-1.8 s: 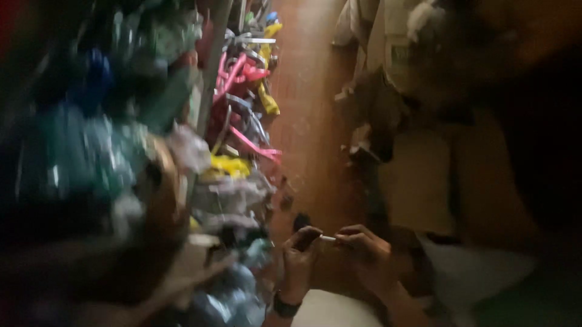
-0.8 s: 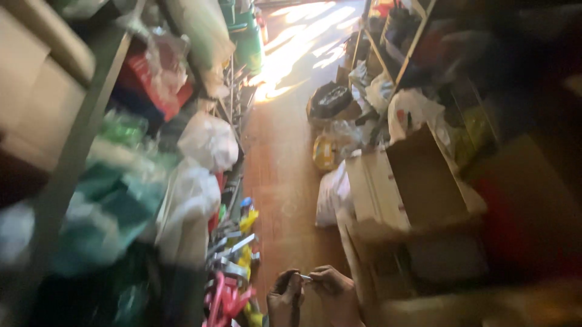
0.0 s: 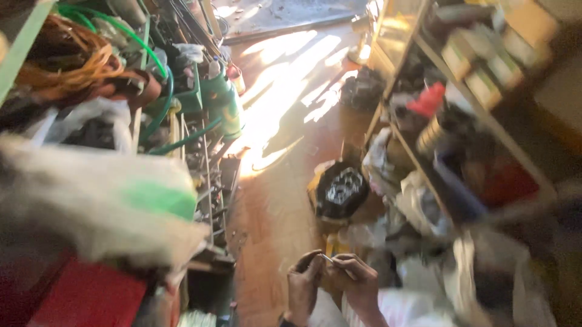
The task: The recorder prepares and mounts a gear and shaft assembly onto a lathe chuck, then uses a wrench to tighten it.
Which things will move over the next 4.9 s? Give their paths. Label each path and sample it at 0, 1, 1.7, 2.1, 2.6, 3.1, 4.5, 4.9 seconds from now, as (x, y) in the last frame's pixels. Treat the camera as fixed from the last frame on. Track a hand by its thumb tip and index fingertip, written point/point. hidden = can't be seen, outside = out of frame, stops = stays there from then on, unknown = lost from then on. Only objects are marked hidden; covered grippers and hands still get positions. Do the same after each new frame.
small silver bolt: (327, 259) (288, 19) outside outside outside outside outside outside
left hand: (319, 259)/(324, 256) (282, 17)/(285, 17) outside outside outside outside outside outside
right hand: (333, 271)/(334, 264) (292, 16)/(291, 23) outside outside outside outside outside outside

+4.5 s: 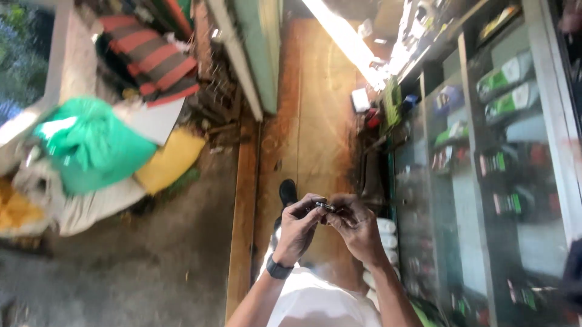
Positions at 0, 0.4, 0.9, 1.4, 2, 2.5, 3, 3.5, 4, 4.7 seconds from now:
small silver bolt: (326, 206) (329, 37) outside outside outside outside outside outside outside outside
left hand: (322, 210)/(325, 203) (323, 38)/(327, 35) outside outside outside outside outside outside outside outside
right hand: (329, 214)/(331, 203) (332, 42)/(331, 38) outside outside outside outside outside outside outside outside

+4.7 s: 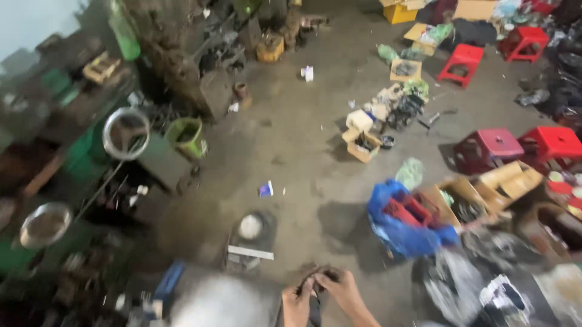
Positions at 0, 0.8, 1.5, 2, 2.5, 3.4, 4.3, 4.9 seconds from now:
small silver bolt: (355, 277) (340, 43) outside outside outside outside hidden hidden
left hand: (310, 274)/(310, 261) (317, 39)/(317, 39) outside outside outside outside outside outside
right hand: (319, 276)/(318, 278) (343, 42)/(342, 44) outside outside outside outside outside outside

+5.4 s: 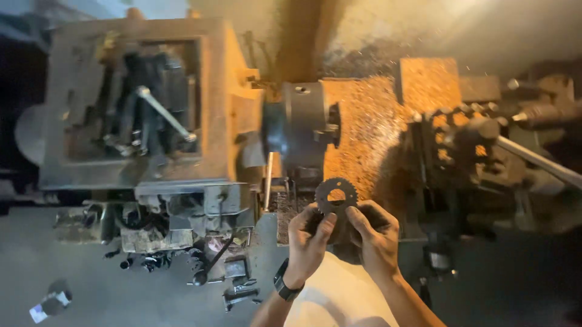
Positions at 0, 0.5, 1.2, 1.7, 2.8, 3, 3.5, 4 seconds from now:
small silver bolt: hidden (389, 233) (382, 213) (391, 198) hidden hidden hidden hidden
flat toothed metal gear: (336, 196) (361, 212) (368, 207) (368, 209) (369, 210) (367, 208) (367, 194) (366, 193)
left hand: (332, 215)/(335, 211) (345, 225)/(341, 237) (355, 221)/(359, 222) (349, 219)/(348, 230) (349, 214)/(347, 225) (346, 214)/(344, 226) (349, 202)/(347, 214) (349, 202)/(349, 212)
right hand: (353, 210)/(350, 216) (389, 230)/(385, 217) (391, 221)/(386, 218) (387, 217)/(394, 200) (384, 211)/(375, 220) (380, 207)/(372, 218) (377, 195)/(370, 199) (377, 192)/(369, 198)

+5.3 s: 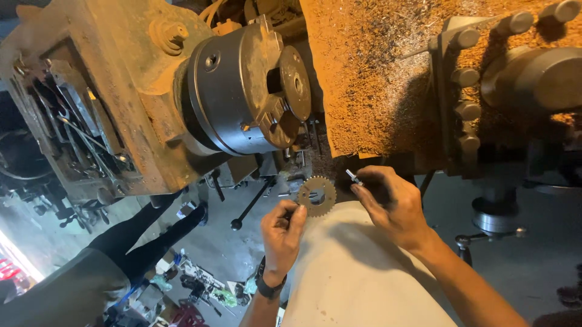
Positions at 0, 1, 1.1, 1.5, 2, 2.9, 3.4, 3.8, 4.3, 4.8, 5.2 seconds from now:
small silver bolt: (353, 177) (317, 220) (313, 222) (318, 223) (328, 227) (338, 219) (329, 232) (346, 229) (253, 246) (182, 258) (201, 248)
flat toothed metal gear: (316, 196) (315, 211) (316, 213) (320, 216) (321, 220) (316, 225) (309, 229) (332, 222) (237, 248) (186, 267) (203, 256)
shiny combination wrench: (92, 139) (92, 139) (92, 139) (92, 139) (92, 139) (92, 139) (92, 139) (92, 139) (92, 139) (100, 144) (57, 163)
left hand: (302, 209)/(302, 216) (301, 223)/(298, 230) (304, 226)/(300, 230) (311, 230)/(306, 232) (320, 233)/(312, 235) (321, 244)/(309, 238) (307, 251)/(297, 248) (312, 271)/(290, 251) (223, 279)/(243, 227) (174, 265)/(184, 261) (184, 254)/(209, 242)
right hand: (355, 187)/(362, 174) (330, 230)/(331, 221) (327, 231)/(328, 222) (331, 231)/(329, 223) (335, 231)/(342, 226) (348, 222)/(352, 239) (334, 236)/(337, 233) (359, 230)/(348, 235) (239, 235)/(252, 234) (112, 177)/(121, 172) (65, 203)/(61, 205)

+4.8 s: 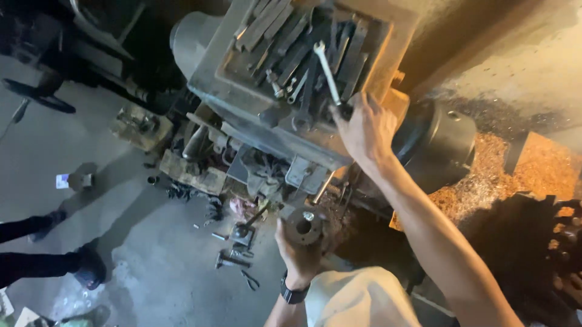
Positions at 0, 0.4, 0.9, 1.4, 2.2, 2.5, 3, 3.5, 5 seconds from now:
small silver bolt: (308, 216) (326, 219) (408, 241) (418, 243) (433, 247) (442, 229) (434, 232) (436, 248) (449, 233)
flat toothed metal gear: (305, 227) (321, 228) (397, 239) (433, 256) (420, 245) (432, 230) (425, 235) (426, 245) (440, 237)
shiny combination wrench: (329, 77) (394, 71) (464, 165) (530, 254) (500, 254) (458, 263) (446, 259) (493, 252) (444, 262)
left hand: (276, 219)/(318, 220) (297, 214)/(337, 218) (382, 208)/(411, 239) (448, 238)/(432, 271) (424, 227)/(427, 253) (446, 233)/(428, 215) (427, 219)/(432, 237) (437, 228)/(424, 251) (446, 223)/(443, 235)
right hand: (333, 106)/(352, 110) (424, 103)/(433, 103) (478, 262)/(471, 247) (471, 279)/(468, 268) (457, 257)/(462, 253) (452, 259)/(453, 264) (448, 246)/(442, 249) (460, 259)/(466, 256) (453, 248)/(447, 254)

